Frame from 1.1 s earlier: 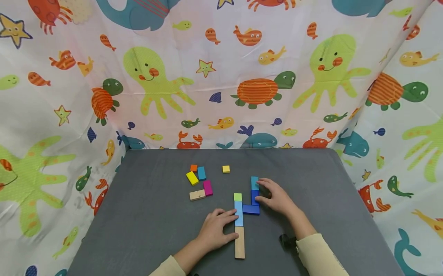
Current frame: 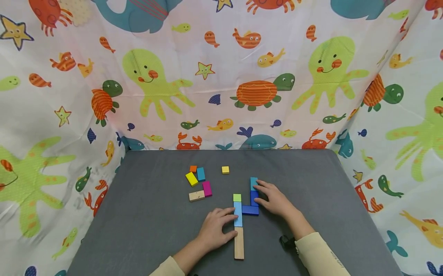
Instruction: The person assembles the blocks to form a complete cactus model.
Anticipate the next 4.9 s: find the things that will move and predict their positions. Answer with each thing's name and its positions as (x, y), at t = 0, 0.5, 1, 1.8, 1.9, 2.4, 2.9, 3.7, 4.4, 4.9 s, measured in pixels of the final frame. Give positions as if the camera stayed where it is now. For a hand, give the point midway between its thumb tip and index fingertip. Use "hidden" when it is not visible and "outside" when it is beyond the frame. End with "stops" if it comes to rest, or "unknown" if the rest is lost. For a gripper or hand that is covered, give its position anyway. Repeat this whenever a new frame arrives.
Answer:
short natural wood block: (197, 195) (197, 195) (198, 195) (205, 204) (205, 204) (208, 205) (216, 200) (230, 184) (235, 186) (235, 187)
left hand: (240, 223) (218, 201) (201, 194) (208, 203) (208, 203) (212, 205) (219, 200) (233, 184) stops

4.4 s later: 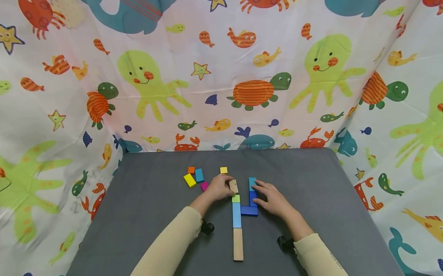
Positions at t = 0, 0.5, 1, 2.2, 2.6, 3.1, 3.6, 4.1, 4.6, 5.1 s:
magenta rectangular block: (204, 186) (204, 186) (204, 186) (207, 188) (206, 189) (206, 189) (206, 189) (210, 187) (220, 179) (229, 174)
left hand: (236, 186) (235, 185) (236, 185) (213, 183) (210, 188) (208, 188) (208, 188) (213, 186) (222, 178) (231, 173)

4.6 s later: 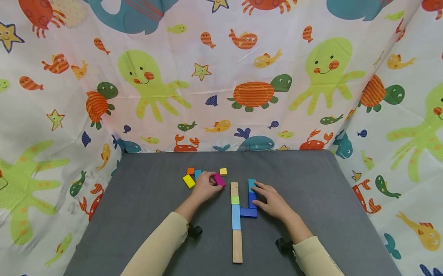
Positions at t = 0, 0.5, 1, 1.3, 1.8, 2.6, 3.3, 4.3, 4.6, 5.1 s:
magenta rectangular block: (219, 180) (229, 176) (233, 173) stops
small yellow cube: (223, 171) (223, 171) hidden hidden hidden (223, 172) (223, 172) (223, 169) (224, 166) (230, 164)
left hand: (221, 179) (231, 174) (234, 171) (235, 172) (235, 174) (229, 170) (223, 171) (224, 168) (225, 165) (230, 163)

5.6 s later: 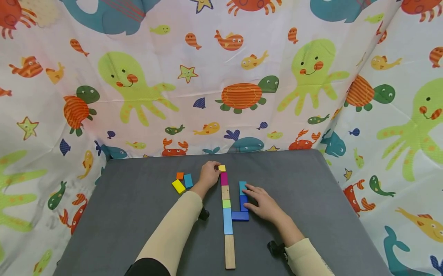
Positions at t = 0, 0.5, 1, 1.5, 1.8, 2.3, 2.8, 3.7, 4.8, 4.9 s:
yellow rectangular block: (179, 186) (179, 186) (179, 186) (179, 186) (179, 186) (179, 187) (180, 189) (192, 194) (212, 194) (212, 194)
left hand: (223, 167) (224, 167) (221, 169) (214, 177) (197, 178) (182, 185) (180, 188) (192, 194) (211, 193) (211, 194)

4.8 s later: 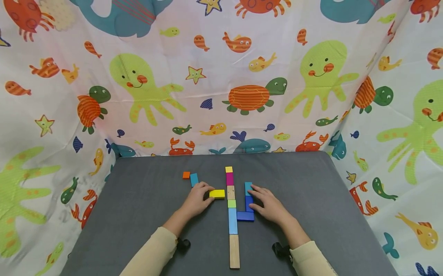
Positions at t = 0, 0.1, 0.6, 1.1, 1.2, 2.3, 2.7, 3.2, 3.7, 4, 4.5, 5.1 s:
teal rectangular block: (195, 179) (195, 179) (195, 179) (195, 179) (195, 179) (195, 181) (194, 181) (194, 180) (195, 182) (199, 181) (207, 182) (212, 184)
left hand: (217, 193) (217, 193) (218, 194) (219, 194) (219, 194) (200, 180) (199, 179) (196, 178) (198, 181) (201, 180) (209, 181) (215, 183)

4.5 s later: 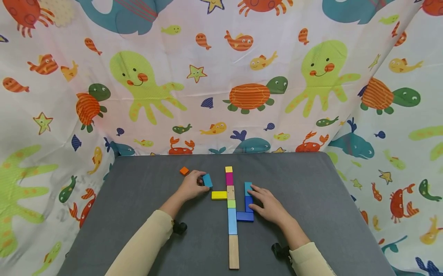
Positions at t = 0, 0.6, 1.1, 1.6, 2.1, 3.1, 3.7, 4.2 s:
small orange cube: (184, 171) (184, 171) (184, 171) (184, 171) (184, 171) (185, 170) (195, 169) (205, 169)
left hand: (210, 180) (215, 182) (215, 182) (215, 180) (215, 179) (187, 170) (196, 169) (206, 169)

